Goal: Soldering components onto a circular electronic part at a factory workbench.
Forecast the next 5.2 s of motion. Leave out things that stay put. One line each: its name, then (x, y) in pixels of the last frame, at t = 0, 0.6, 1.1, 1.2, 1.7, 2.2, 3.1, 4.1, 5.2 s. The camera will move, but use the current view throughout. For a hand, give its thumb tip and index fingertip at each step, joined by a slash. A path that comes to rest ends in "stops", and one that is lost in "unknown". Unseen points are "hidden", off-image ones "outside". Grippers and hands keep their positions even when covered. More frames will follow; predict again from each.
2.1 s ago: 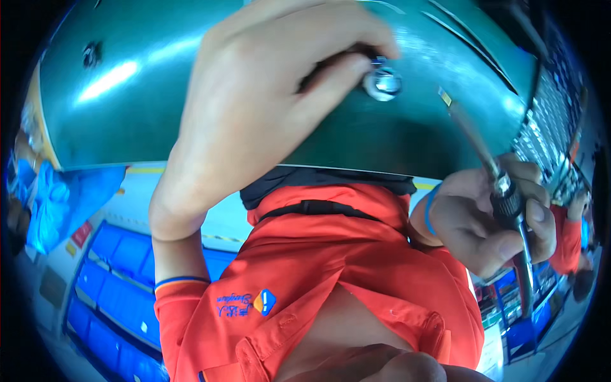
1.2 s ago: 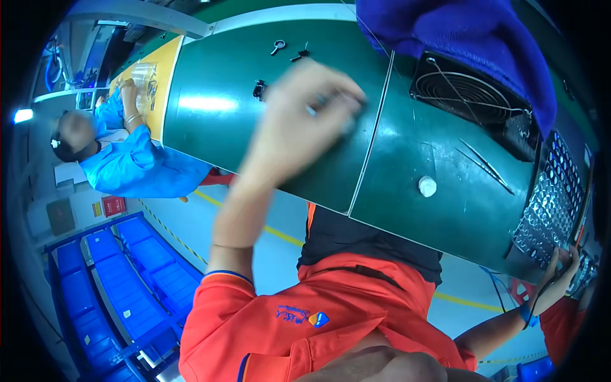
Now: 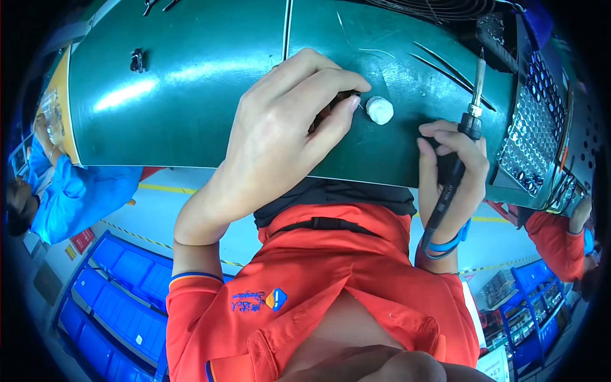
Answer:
soldering iron: (469, 128) (439, 135) (457, 127) (467, 128) (466, 189) (439, 175) (467, 181) (465, 182) (549, 197)
black earphone housing: (346, 97) (354, 108) (369, 125) (361, 93) (368, 98) (370, 98) (373, 98) (391, 108) (356, 99)
left hand: (342, 98)/(360, 85) (345, 113)/(363, 99) (362, 126)/(381, 111) (354, 97)/(370, 83) (357, 103)/(374, 88) unknown
right hand: (424, 137)/(443, 130) (375, 148)/(391, 134) (398, 149)/(414, 145) (410, 144)/(426, 135) (464, 234)/(499, 188) (438, 200)/(455, 161) (475, 217)/(495, 171) (467, 206)/(484, 169) (530, 196)/(547, 195)

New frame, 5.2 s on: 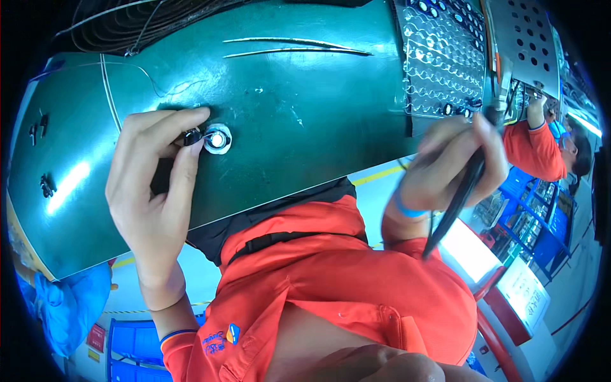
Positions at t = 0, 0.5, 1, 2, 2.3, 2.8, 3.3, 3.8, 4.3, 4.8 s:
soldering iron: (491, 124) (500, 116) (360, 81) (341, 101) (294, 138) (318, 114) (331, 112) (373, 175) (318, 193) (304, 192)
black earphone housing: (192, 137) (203, 148) hidden hidden hidden hidden hidden hidden hidden hidden
black earphone housing: hidden hidden hidden (161, 168) (186, 161) (239, 173) (198, 123) (200, 138) (204, 138) (206, 132)
small round speaker driver: (218, 139) (233, 139) hidden hidden hidden hidden hidden hidden hidden hidden
left hand: (191, 142)/(201, 120) (210, 149)/(209, 139) unknown
right hand: (461, 134)/(487, 122) (484, 105)/(496, 90) (304, 122)/(326, 109) (289, 141)/(293, 134) (259, 160)/(240, 163) (265, 170)/(266, 159) (299, 159)/(292, 138) (405, 250)/(424, 153) (329, 224)/(342, 167) (308, 229)/(329, 169)

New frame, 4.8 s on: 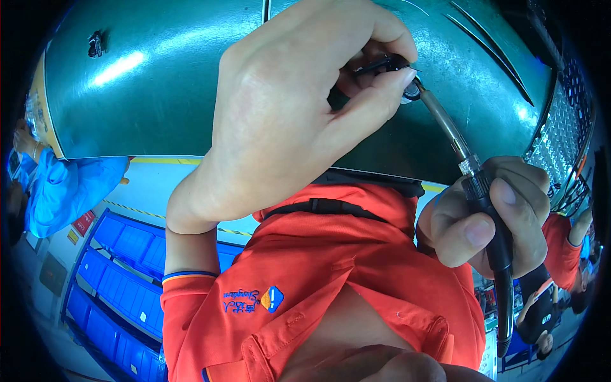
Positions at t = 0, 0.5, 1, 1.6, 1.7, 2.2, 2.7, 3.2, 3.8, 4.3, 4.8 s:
soldering iron: (478, 187) (485, 202) (504, 198) (489, 183) (488, 181) (487, 176) (487, 174) (488, 172) (484, 183) (512, 200) (564, 184)
black earphone housing: (391, 63) (388, 63) (392, 58) (396, 56) (396, 56) (392, 56) (391, 55) (390, 53) (384, 59) (381, 72) (365, 77)
left hand: (388, 78)/(399, 56) (384, 76)/(396, 56) (378, 77)/(395, 56) (375, 74)/(391, 53) (373, 75)/(393, 53) (371, 73)/(390, 51) (366, 72)/(389, 53) (365, 69)/(388, 49) (361, 69)/(386, 49) (352, 67)/(381, 48) (336, 54)/(364, 36)
right hand: (471, 223)/(505, 180) (482, 239)/(515, 200) (510, 243)/(532, 190) (492, 220)/(512, 172) (487, 217)/(510, 171) (488, 209)/(510, 160) unknown

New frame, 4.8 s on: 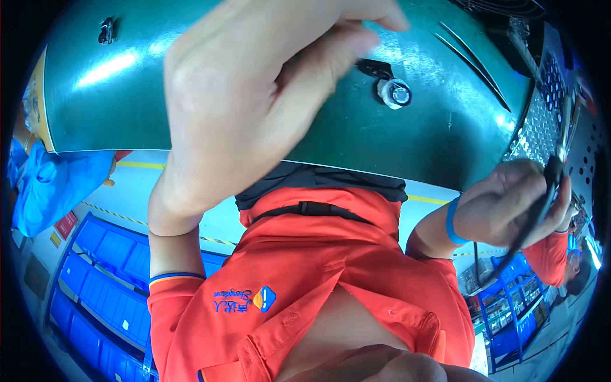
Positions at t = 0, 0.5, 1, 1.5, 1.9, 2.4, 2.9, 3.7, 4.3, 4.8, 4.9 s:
soldering iron: (554, 172) (479, 188) (476, 178) (489, 191) (489, 195) (483, 186) (478, 185) (509, 205) (550, 210) (551, 124) (554, 156)
black earphone housing: (375, 69) (382, 72) (388, 76) (394, 79) (407, 82) (408, 79) (408, 83) (401, 85) (324, 83) (275, 11) outside
small round speaker driver: (400, 95) (400, 95) (400, 95) (400, 95) (400, 95) (400, 95) (400, 95) (400, 95) (343, 91) (297, 23) outside
thin solder wire: hidden (385, 82) (389, 80) hidden hidden hidden hidden hidden outside hidden hidden
left hand: (348, 47)/(378, 31) (369, 63)/(393, 49) (370, 60)/(392, 46) (384, 77)/(407, 59) (388, 83)/(415, 68) (392, 85)/(423, 73) (395, 85)/(428, 74) (395, 88)/(434, 82) (333, 83)/(360, 80) (258, 12)/(270, 2) unknown
right hand: (547, 182)/(564, 172) (484, 223)/(506, 177) (476, 209)/(498, 171) (499, 220)/(517, 182) (497, 225)/(517, 186) (485, 214)/(506, 180) (474, 216)/(500, 179) (513, 244)/(537, 216) (550, 184)/(560, 192) (549, 109)/(559, 106) (536, 129)/(549, 130)

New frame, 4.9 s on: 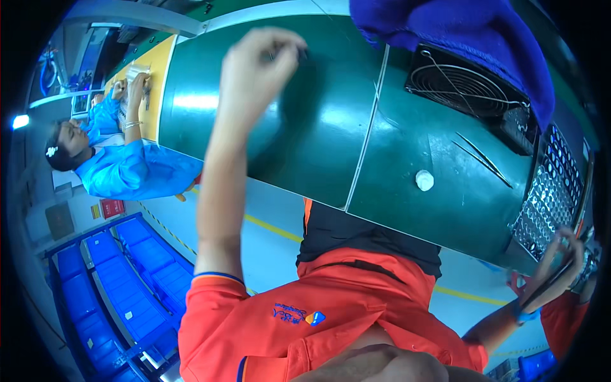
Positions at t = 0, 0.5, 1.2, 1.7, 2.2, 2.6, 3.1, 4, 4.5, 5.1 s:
soldering iron: (567, 258) (479, 218) (465, 224) (482, 224) (526, 247) (471, 264) (465, 259) (472, 267) (478, 262) (477, 262)
black earphone housing: hidden hidden hidden (423, 223) (432, 184) (434, 196) (435, 199) (435, 196) (438, 195) (443, 196)
left hand: (301, 49)/(307, 42) outside (376, 176)/(388, 156) (418, 225)/(431, 214) (432, 190)/(443, 181) (436, 197)/(445, 189) (435, 198)/(444, 192) (432, 197)/(444, 192) stops
right hand: (556, 238)/(566, 237) (447, 220)/(461, 224) (435, 219)/(441, 217) (435, 227)/(451, 228) (508, 266)/(536, 239) (460, 288)/(490, 264) (460, 278)/(481, 256) (464, 289)/(490, 269) (475, 280)/(493, 257) (477, 277)/(493, 255)

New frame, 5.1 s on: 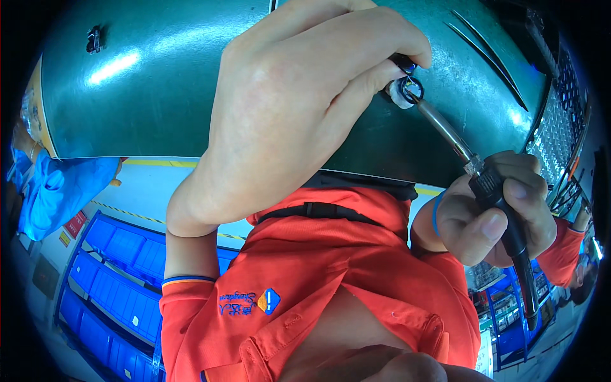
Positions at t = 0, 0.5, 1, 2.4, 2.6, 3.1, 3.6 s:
soldering iron: (486, 184) (481, 180) (482, 190) (554, 208) (557, 218) (517, 134) (512, 116)
black earphone housing: (404, 63) (399, 65) (392, 62) (370, 92) outside hidden hidden
small round speaker driver: (411, 90) (411, 90) (411, 90) (410, 105) outside hidden hidden
small round speaker driver: hidden hidden hidden hidden hidden (457, 128) (427, 110)
left hand: (375, 72)/(406, 57) (373, 71)/(407, 56) (369, 67)/(405, 51) (366, 88)/(386, 81) outside unknown
right hand: (489, 213)/(513, 174) (481, 209)/(510, 173) (477, 221)/(507, 182) (547, 198)/(559, 187) (550, 196)/(561, 198) (448, 129)/(491, 133) (428, 117)/(459, 114)

